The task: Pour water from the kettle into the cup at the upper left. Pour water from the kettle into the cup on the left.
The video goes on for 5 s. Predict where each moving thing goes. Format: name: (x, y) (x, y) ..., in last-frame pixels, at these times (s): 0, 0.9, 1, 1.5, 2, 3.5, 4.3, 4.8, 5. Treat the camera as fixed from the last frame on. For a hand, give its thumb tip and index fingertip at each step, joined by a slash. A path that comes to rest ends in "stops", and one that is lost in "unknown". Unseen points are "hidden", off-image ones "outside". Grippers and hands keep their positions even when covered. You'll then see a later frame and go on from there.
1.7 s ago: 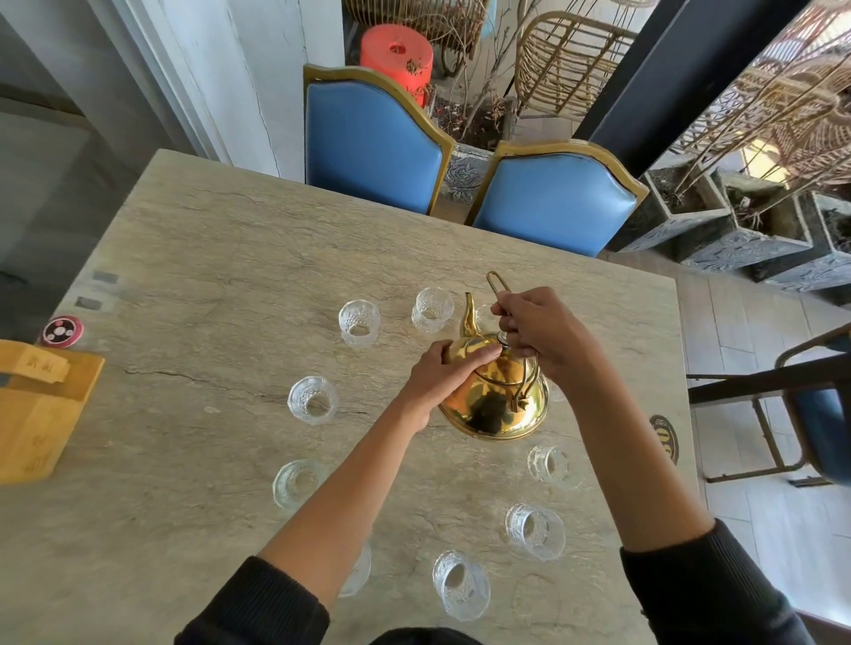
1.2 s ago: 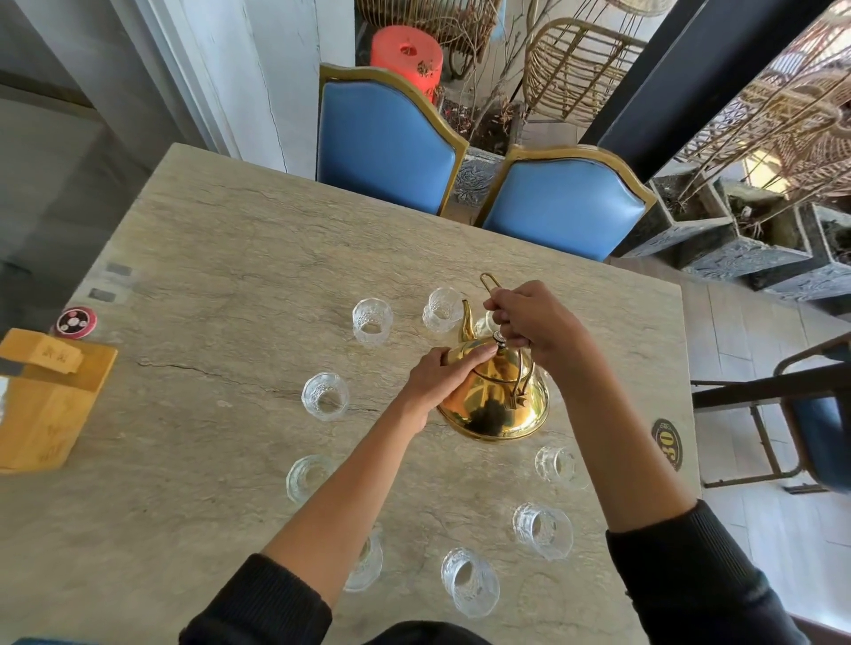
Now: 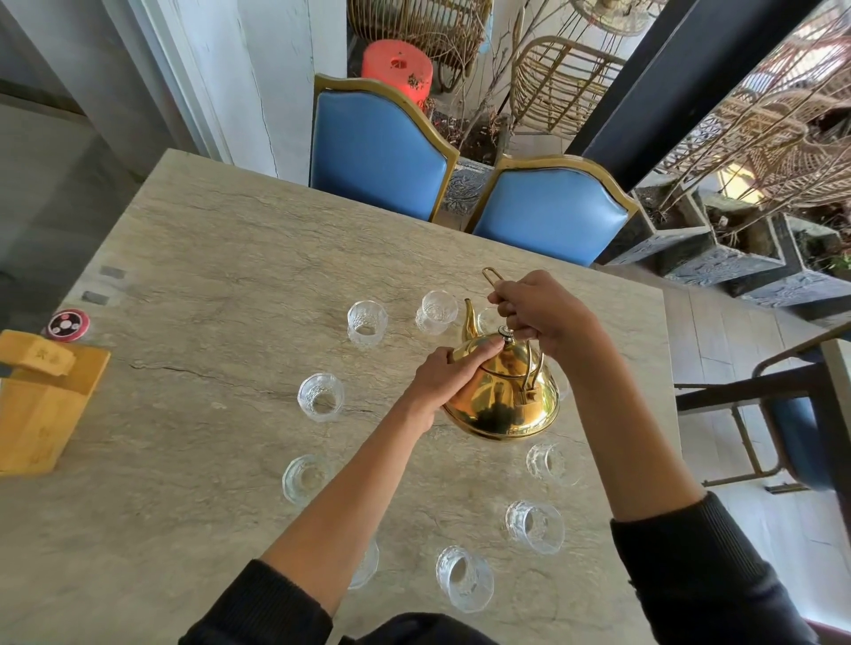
gold metal kettle: (500, 388) (504, 387) (503, 387) (504, 388) (504, 386) (483, 386) (426, 402) (418, 398) (418, 399)
left hand: (503, 341)/(487, 367) (507, 338)/(481, 361) (506, 338)/(480, 361) (505, 337)/(484, 366) (506, 336)/(487, 364) (492, 342)/(465, 356) (422, 353)/(406, 364) (408, 349)/(400, 370) (409, 348)/(401, 370)
right hand: (499, 293)/(489, 305) (501, 287)/(493, 302) (500, 287)/(492, 303) (501, 287)/(492, 302) (500, 285)/(491, 300) (494, 304)/(484, 313) (414, 318)/(405, 326) (394, 310)/(385, 322) (396, 309)/(385, 321)

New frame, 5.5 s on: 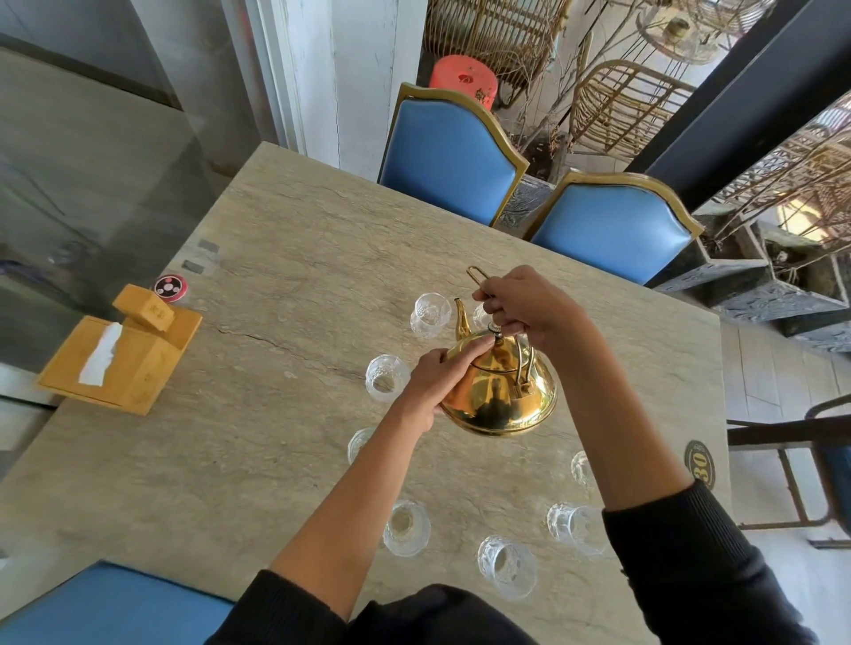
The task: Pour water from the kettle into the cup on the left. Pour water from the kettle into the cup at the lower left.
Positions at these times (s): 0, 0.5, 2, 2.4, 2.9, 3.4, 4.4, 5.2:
gold metal kettle: (497, 384) (501, 383) (507, 384) (508, 384) (509, 383) (509, 381) (490, 381) (475, 451)
left hand: (489, 337)/(473, 360) (493, 333)/(476, 358) (498, 334)/(481, 360) (502, 336)/(484, 360) (504, 333)/(483, 357) (505, 332)/(483, 356) (490, 337)/(467, 356) (474, 409)/(438, 404)
right hand: (487, 295)/(477, 303) (488, 291)/(480, 301) (492, 289)/(484, 301) (493, 289)/(485, 302) (493, 286)/(485, 299) (493, 286)/(487, 300) (481, 298)/(474, 308) (460, 365)/(455, 387)

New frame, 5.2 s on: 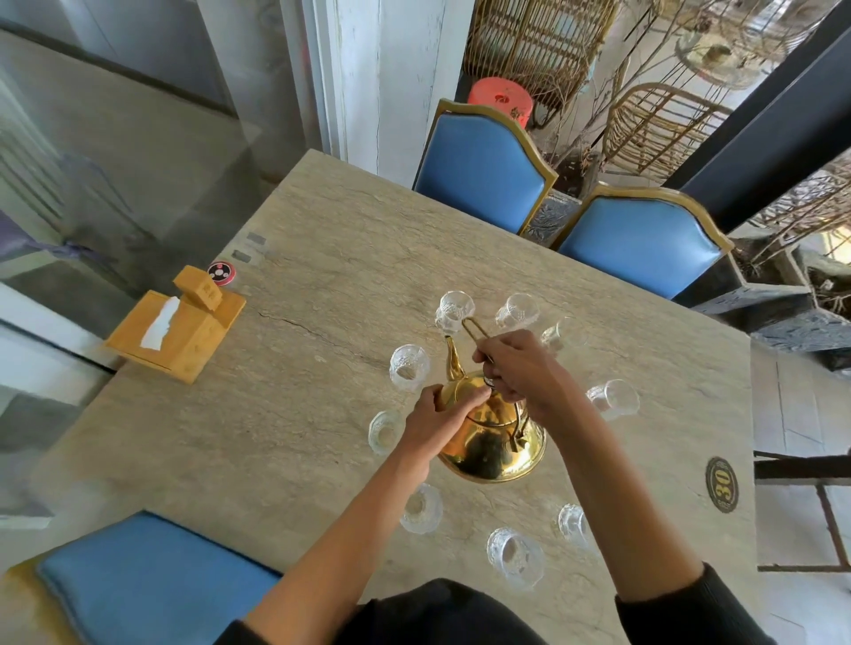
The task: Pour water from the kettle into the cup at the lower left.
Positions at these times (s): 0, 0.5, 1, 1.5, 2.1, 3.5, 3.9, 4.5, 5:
gold metal kettle: (489, 430) (469, 449) (475, 457) (484, 460) (484, 464) stops
left hand: (491, 390)/(457, 391) (466, 400)/(441, 413) (474, 410)/(450, 427) stops
right hand: (480, 346)/(474, 365) (450, 355)/(441, 373) (453, 361)/(446, 378) (462, 360)/(454, 380) (461, 363)/(451, 381) (459, 364)/(452, 385) (455, 362)/(449, 383) stops

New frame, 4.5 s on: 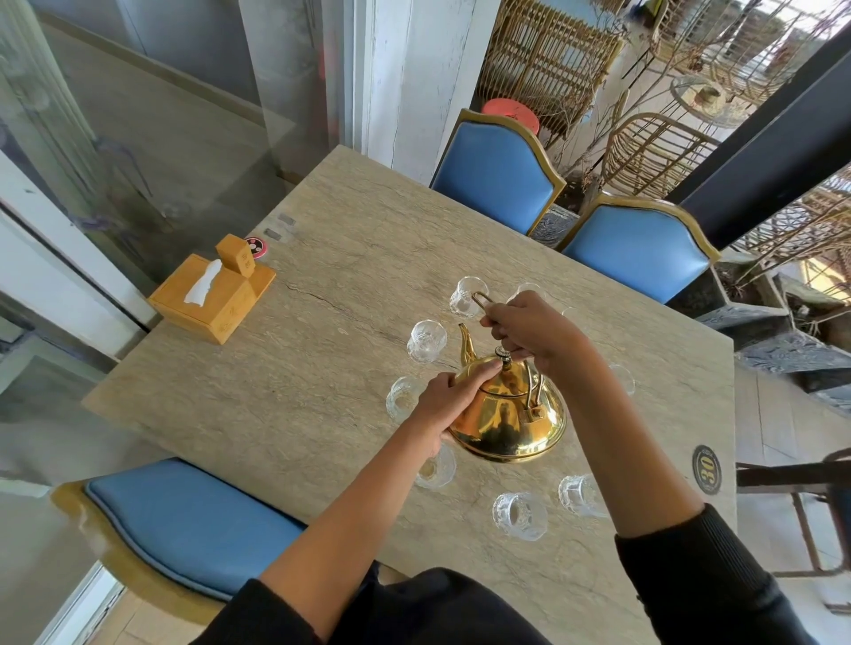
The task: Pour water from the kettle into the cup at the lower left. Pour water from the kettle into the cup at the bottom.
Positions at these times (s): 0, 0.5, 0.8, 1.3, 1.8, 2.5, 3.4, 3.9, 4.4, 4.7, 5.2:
gold metal kettle: (507, 408) (501, 408) (499, 406) (487, 403) (484, 438) (480, 487) (495, 491) (503, 492) stops
left hand: (502, 365)/(478, 387) (501, 361)/(474, 386) (498, 358)/(473, 384) (487, 356)/(460, 377) (490, 396)/(448, 395) (477, 437)/(442, 445) (484, 443)/(448, 449) (491, 443)/(455, 447) stops
right hand: (489, 313)/(483, 330) (485, 310)/(479, 329) (484, 310)/(477, 327) (477, 315)/(469, 331) (483, 352)/(478, 374) (457, 387)/(452, 413) (464, 391)/(462, 417) stops

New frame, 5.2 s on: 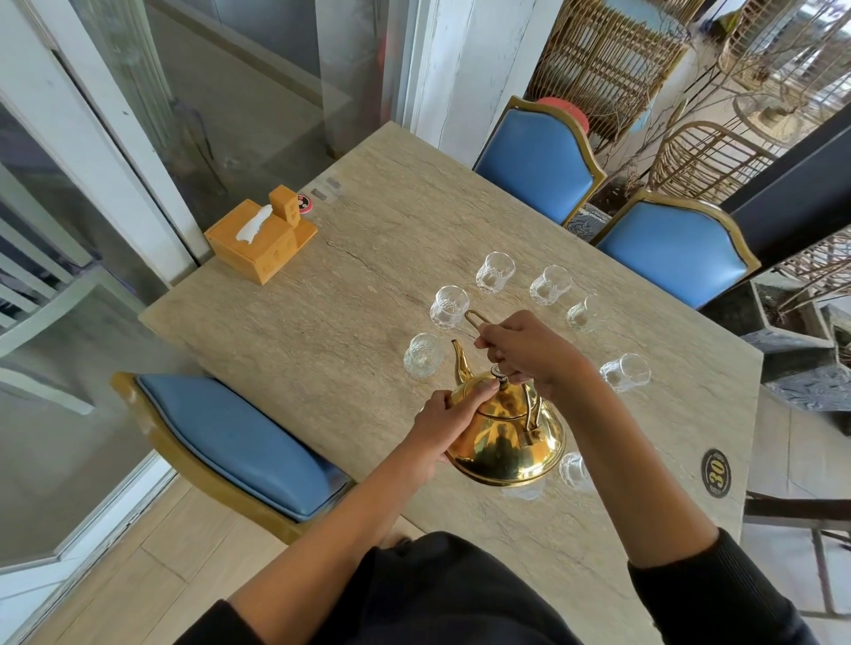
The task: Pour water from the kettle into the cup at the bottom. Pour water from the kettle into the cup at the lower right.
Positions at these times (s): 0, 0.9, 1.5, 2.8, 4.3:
gold metal kettle: (504, 431) (504, 426) (506, 425) (497, 423) (511, 526)
left hand: (500, 378)/(465, 396) (498, 378)/(467, 395) (499, 378)/(469, 394) (493, 378)/(462, 390) (501, 475)/(462, 471)
right hand: (482, 328)/(477, 353) (482, 325)/(477, 350) (485, 325)/(479, 350) (481, 325)/(475, 350) (497, 426)/(490, 456)

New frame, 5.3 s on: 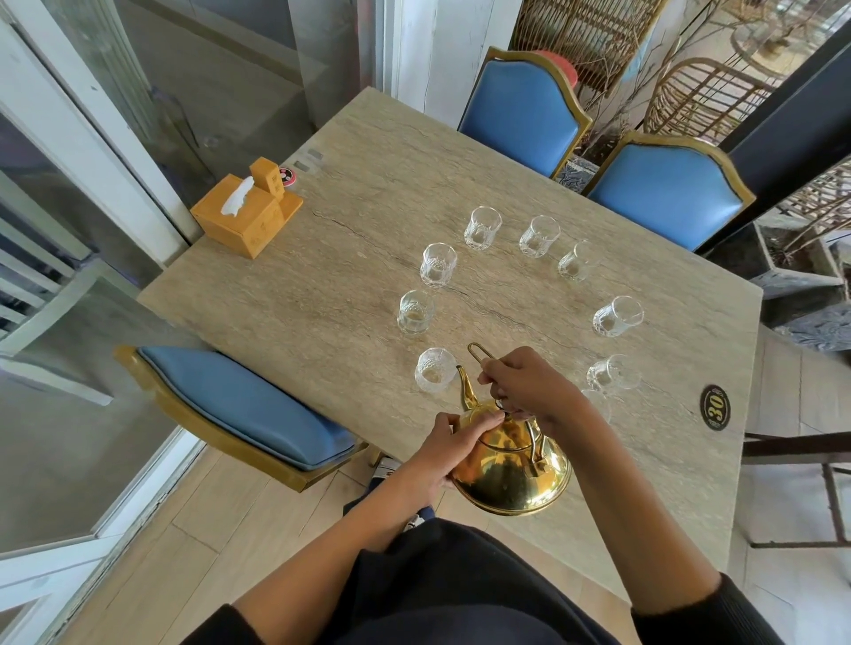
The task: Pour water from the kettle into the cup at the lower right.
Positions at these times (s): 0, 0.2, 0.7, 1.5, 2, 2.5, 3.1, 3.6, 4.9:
gold metal kettle: (508, 460) (509, 461) (511, 458) (513, 458) (513, 461) (514, 461) (515, 460) (512, 459) (491, 436)
left hand: (497, 411)/(464, 419) (498, 411)/(465, 419) (497, 412)/(465, 419) (508, 415)/(471, 421) (508, 414)/(470, 422) (508, 413)/(468, 423) (504, 414)/(469, 423) (505, 412)/(469, 420) (495, 399)/(454, 391)

